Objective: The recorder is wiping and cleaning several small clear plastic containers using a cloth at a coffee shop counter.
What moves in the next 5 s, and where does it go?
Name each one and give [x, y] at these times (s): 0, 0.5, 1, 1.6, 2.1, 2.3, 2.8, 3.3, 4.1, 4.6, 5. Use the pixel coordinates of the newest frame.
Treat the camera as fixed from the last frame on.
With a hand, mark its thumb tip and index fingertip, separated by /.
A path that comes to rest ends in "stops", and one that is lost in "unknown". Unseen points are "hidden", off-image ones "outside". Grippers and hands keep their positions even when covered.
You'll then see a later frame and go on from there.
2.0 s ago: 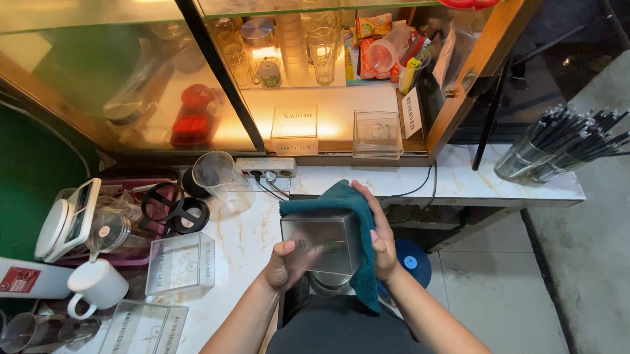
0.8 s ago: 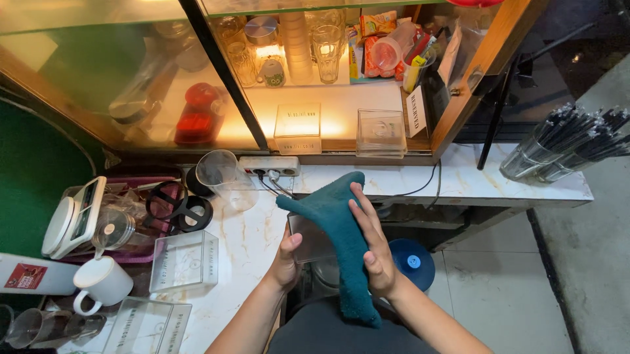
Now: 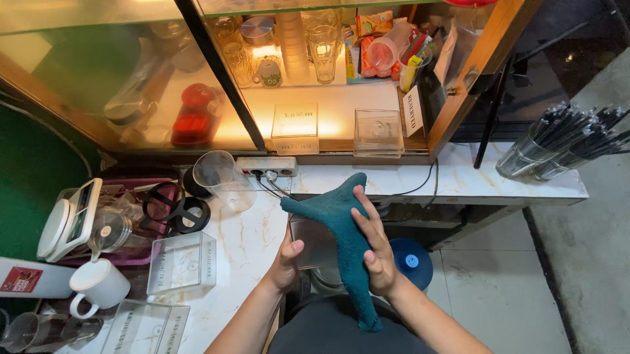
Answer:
clear square plastic container: [317, 244] [329, 233] [317, 249] [307, 246] [330, 240] [312, 241] [316, 243] [316, 234] [315, 242] [324, 248] [313, 240]
teal cleaning cloth: [345, 228] [372, 230] [345, 225] [335, 238] [373, 229] [338, 234] [352, 222] [346, 222] [342, 232] [377, 233] [347, 233]
left hand: [299, 243]/[311, 208] [289, 229]/[318, 215] [303, 248]/[315, 208] [302, 240]/[319, 213] [307, 243]/[319, 214] [303, 231]/[317, 209] [290, 237]/[326, 213] [299, 225]/[307, 197] [302, 239]/[319, 215] [285, 245]/[320, 216] [281, 237]/[306, 199]
right hand: [367, 256]/[358, 207] [388, 235]/[382, 183] [359, 246]/[359, 199] [361, 267]/[345, 211] [371, 235]/[360, 188] [360, 254]/[348, 203] [366, 239]/[357, 192] [357, 246]/[369, 197] [362, 258]/[361, 200] [373, 226]/[372, 192] [357, 250]/[364, 200]

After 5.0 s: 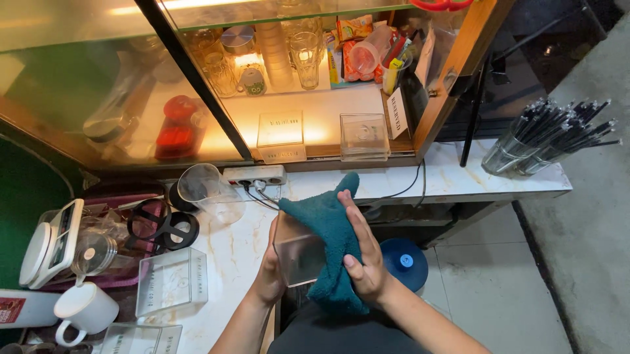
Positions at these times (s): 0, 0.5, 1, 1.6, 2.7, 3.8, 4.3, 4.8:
clear square plastic container: [302, 251] [312, 258] [315, 257] [306, 258] [322, 260] [311, 249] [329, 246] [308, 248]
teal cleaning cloth: [335, 241] [358, 243] [361, 236] [342, 249] [361, 239] [348, 247] [373, 232] [340, 242]
left hand: [269, 250]/[293, 209] [276, 260]/[306, 234] [276, 261]/[309, 230] [280, 253]/[314, 222] [296, 277]/[299, 224] [293, 253]/[294, 215] [299, 263]/[306, 218] [296, 256]/[307, 211]
right hand: [346, 257]/[349, 207] [345, 248]/[348, 203] [360, 240]/[352, 199] [361, 264]/[346, 216] [356, 241]/[349, 195] [361, 261]/[347, 206] [351, 237]/[350, 195] [359, 253]/[352, 203]

